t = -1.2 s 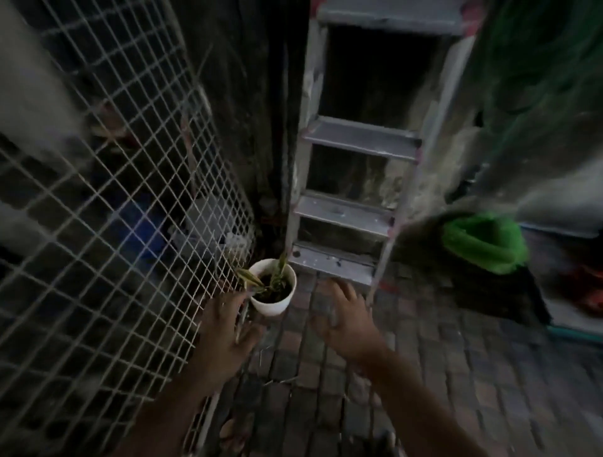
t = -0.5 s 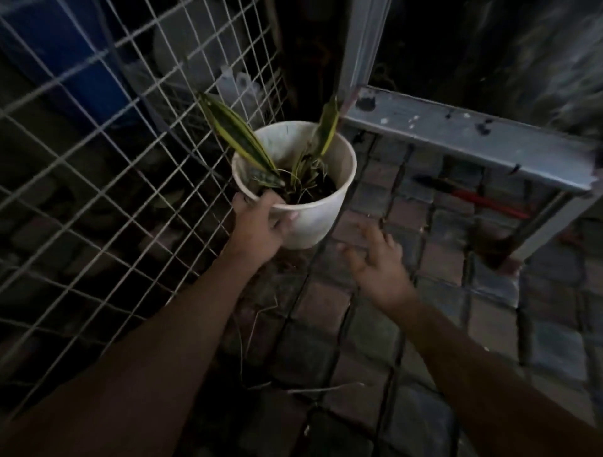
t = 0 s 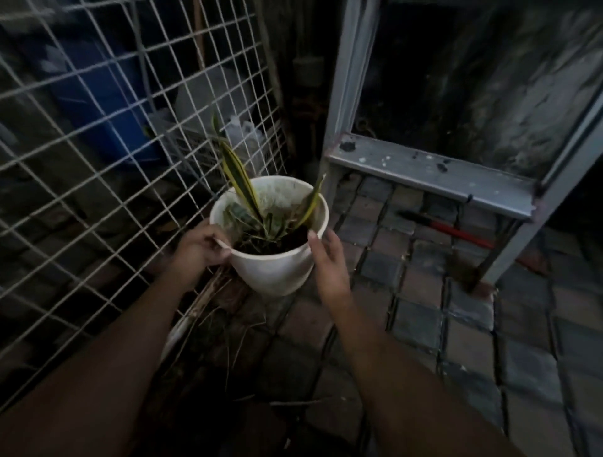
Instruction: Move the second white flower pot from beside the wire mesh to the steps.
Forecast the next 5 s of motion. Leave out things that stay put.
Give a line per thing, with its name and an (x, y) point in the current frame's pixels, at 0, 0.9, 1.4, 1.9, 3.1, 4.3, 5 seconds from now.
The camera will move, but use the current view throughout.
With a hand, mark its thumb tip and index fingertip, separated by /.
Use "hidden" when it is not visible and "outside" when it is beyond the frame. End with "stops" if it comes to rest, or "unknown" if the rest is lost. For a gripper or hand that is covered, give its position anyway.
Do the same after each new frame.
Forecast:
left hand: (232, 256)/(232, 248) (228, 251)/(208, 231) (283, 295)/(222, 252) (285, 301)/(225, 256) unknown
right hand: (309, 237)/(317, 229) (270, 265)/(306, 258) (287, 291)/(321, 253) (288, 294)/(314, 246) unknown

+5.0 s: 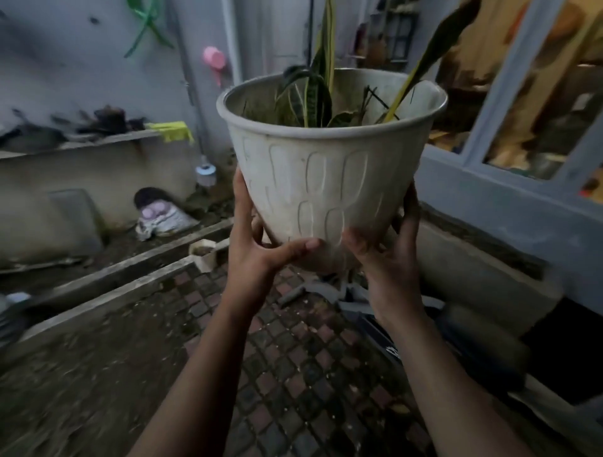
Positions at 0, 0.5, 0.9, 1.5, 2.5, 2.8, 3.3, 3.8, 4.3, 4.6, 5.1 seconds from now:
white flower pot with snake plant: (329, 168) (249, 137) (230, 124) (222, 133) (237, 230) (239, 229) (238, 240) stops
left hand: (318, 241)/(249, 166) (254, 183)/(197, 143) (231, 152)/(189, 128) (225, 152)/(197, 137) (241, 242)/(226, 231) (243, 240)/(228, 231) (244, 252)/(228, 243) (244, 256)/(228, 246) (231, 240)/(224, 237) (235, 241)/(233, 238) (240, 242)/(236, 244)
right hand: (339, 234)/(405, 178) (263, 169)/(291, 139) (239, 147)/(264, 129) (228, 153)/(243, 142) (243, 240)/(251, 230) (244, 237)/(251, 228) (247, 250)/(250, 240) (248, 250)/(250, 243) (247, 238)/(251, 233) (251, 237)/(252, 233) (250, 241)/(251, 239)

